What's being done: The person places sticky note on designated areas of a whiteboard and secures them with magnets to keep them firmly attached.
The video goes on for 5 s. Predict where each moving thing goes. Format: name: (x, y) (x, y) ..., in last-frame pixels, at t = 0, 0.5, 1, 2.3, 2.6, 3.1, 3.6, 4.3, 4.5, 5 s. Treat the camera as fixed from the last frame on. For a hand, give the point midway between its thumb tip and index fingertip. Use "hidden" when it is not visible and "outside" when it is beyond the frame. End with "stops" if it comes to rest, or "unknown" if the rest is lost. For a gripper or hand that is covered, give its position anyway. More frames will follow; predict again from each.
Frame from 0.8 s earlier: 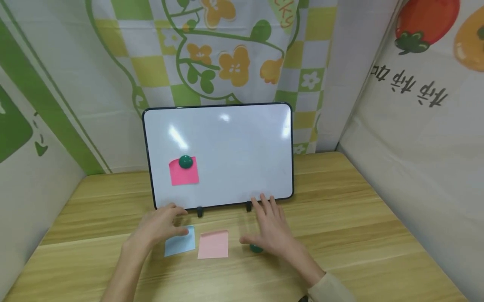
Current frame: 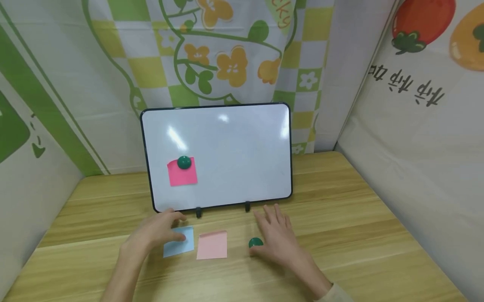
light blue sticky note: (178, 242) (178, 242) (178, 242) (180, 243) (180, 241) (181, 236) (182, 235) (186, 226) (188, 224) (192, 221)
round green magnet: (256, 245) (256, 245) (256, 245) (256, 243) (256, 242) (254, 236) (253, 233) (252, 229) (252, 228) (252, 225)
left hand: (181, 228) (180, 230) (178, 229) (170, 229) (171, 227) (171, 223) (171, 221) (174, 215) (176, 213) (179, 209)
right hand: (245, 229) (247, 236) (248, 242) (247, 242) (247, 240) (245, 235) unknown

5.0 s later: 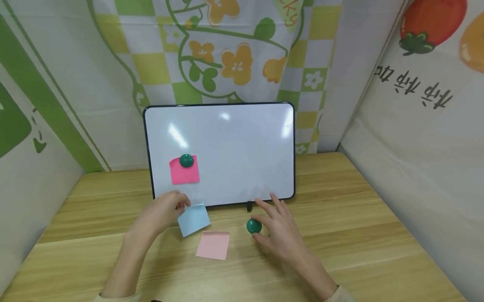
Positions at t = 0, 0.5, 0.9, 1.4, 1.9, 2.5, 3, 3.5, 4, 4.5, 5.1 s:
light blue sticky note: (194, 220) (196, 216) (200, 212) (205, 206) (210, 202) (216, 200) (220, 197) (223, 191) (224, 185) (222, 183) (222, 180)
round green magnet: (254, 226) (253, 223) (253, 222) (251, 219) (251, 215) (251, 209) (248, 205) (248, 201) (246, 197) (242, 193) (239, 188)
left hand: (181, 208) (184, 203) (186, 200) (192, 194) (198, 191) (204, 189) (207, 186) (210, 181) (212, 172) (209, 169) (211, 166)
right hand: (247, 225) (245, 222) (245, 221) (244, 217) (244, 214) (243, 207) (242, 204) (241, 200) (239, 195) (234, 191) (232, 187)

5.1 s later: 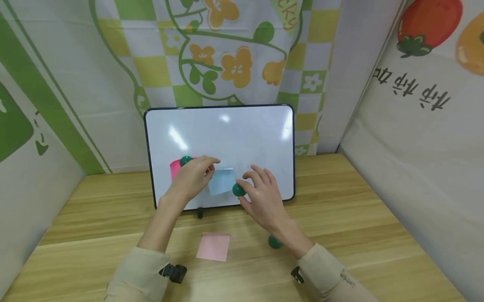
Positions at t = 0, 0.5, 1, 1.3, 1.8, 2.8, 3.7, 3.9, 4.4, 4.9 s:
light blue sticky note: (222, 181) (222, 178) (223, 175) (223, 173) (223, 171) (221, 168) stops
round green magnet: (239, 190) (236, 185) (232, 177) (231, 173) (229, 168) (225, 160) stops
left hand: (211, 167) (213, 164) (214, 160) (214, 158) (215, 157) (213, 152) stops
right hand: (232, 189) (229, 184) (225, 177) (224, 173) (223, 168) (219, 159) stops

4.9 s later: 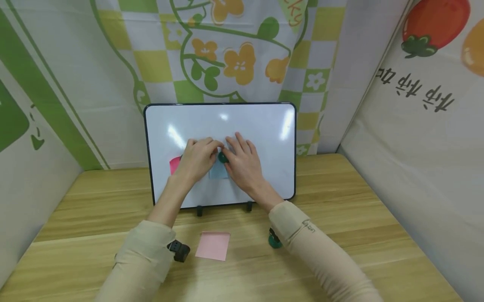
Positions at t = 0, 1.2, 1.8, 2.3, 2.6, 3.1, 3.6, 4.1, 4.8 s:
left hand: (213, 150) (209, 159) (208, 166) (209, 171) (209, 174) (210, 180) (209, 187) (207, 194) (210, 207)

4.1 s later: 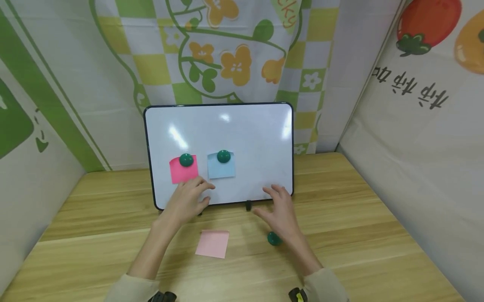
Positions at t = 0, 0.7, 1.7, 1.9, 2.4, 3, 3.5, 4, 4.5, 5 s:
pale pink sticky note: (213, 243) (213, 243) (213, 243) (213, 243) (213, 243) (215, 244) (217, 243) (219, 242) (223, 239) (229, 235)
round green magnet: (274, 238) (274, 238) (274, 238) (274, 238) (275, 236) (274, 231) (274, 230) (272, 226) (273, 224) (273, 220)
left hand: (207, 193) (209, 206) (211, 223) (210, 226) (207, 229) (206, 229) (207, 228) (209, 227) (214, 224) (219, 221)
right hand: (252, 197) (260, 208) (264, 226) (264, 230) (264, 234) (263, 229) (263, 228) (262, 224) (263, 222) (263, 217)

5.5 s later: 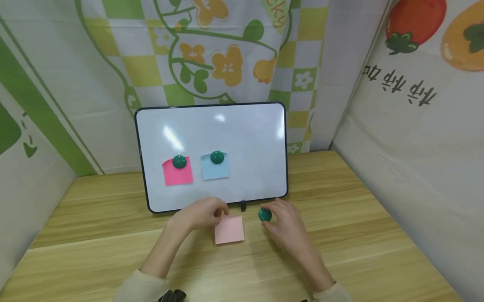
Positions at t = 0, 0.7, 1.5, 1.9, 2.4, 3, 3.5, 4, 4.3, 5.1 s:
pale pink sticky note: (229, 230) (235, 215) (241, 201) (243, 196) (246, 189) (248, 181) (249, 172) (249, 167) stops
round green magnet: (265, 215) (265, 208) (262, 197) (259, 193) (257, 187) (258, 178) (258, 169) (258, 165) (256, 160) (253, 155)
left hand: (218, 216) (225, 203) (230, 192) (232, 186) (236, 179) (238, 171) (239, 164) (239, 157) (239, 155) (240, 149)
right hand: (256, 213) (256, 207) (253, 196) (250, 192) (248, 186) (248, 177) (248, 169) (249, 164) (247, 160) (244, 154)

